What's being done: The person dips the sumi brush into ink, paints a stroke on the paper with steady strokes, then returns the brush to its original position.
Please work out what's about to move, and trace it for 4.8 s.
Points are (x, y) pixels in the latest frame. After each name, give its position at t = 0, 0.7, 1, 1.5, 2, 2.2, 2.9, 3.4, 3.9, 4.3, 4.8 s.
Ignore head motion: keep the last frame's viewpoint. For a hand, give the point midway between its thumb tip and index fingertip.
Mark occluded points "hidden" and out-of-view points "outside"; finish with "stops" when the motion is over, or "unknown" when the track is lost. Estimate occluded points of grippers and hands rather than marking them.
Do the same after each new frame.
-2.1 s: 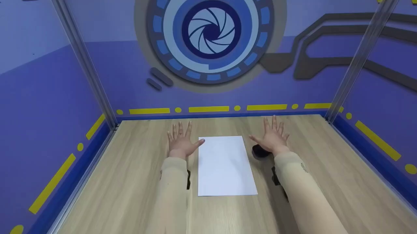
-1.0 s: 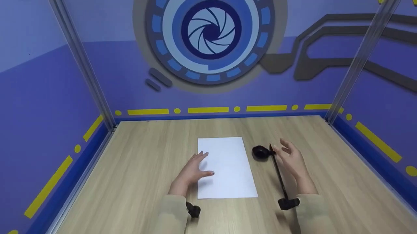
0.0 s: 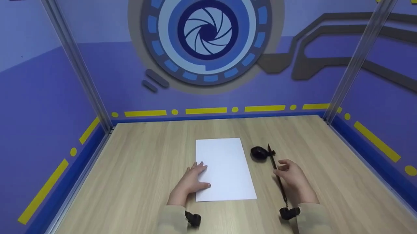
dark brown sumi brush: (277, 174) (277, 174) (277, 174) (278, 173) (276, 173) (274, 169) (281, 138) (291, 140) (293, 147) stops
right hand: (278, 168) (279, 171) (279, 166) (276, 174) (277, 176) (275, 171) (278, 140) (292, 139) (293, 147) stops

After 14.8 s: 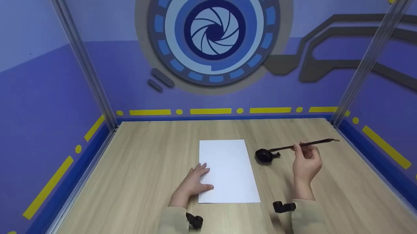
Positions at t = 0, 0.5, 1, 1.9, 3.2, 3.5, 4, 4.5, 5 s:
dark brown sumi brush: (299, 145) (290, 142) (260, 140) (235, 142) (228, 144) (229, 144) (231, 144) (234, 143) (238, 142)
right hand: (299, 146) (288, 142) (261, 141) (235, 143) (229, 145) (229, 145) (231, 145) (234, 145) (238, 144)

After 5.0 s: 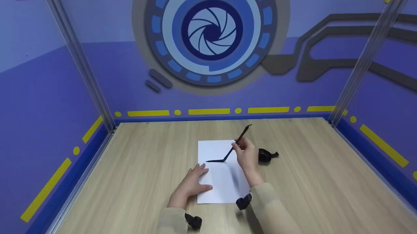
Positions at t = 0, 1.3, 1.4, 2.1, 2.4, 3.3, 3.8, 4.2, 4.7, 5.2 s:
dark brown sumi brush: (237, 142) (249, 141) (250, 141) (255, 140) (257, 140) (284, 127) (299, 129) (303, 138) (284, 158) (282, 169)
right hand: (236, 144) (248, 143) (249, 143) (254, 143) (256, 142) (288, 126) (301, 129) (299, 141) (283, 158) (282, 171)

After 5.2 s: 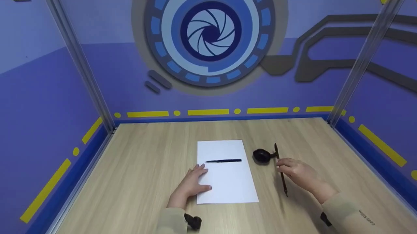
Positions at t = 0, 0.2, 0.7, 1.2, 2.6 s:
right hand: (281, 171) (281, 173) (279, 175) (279, 178) (281, 181)

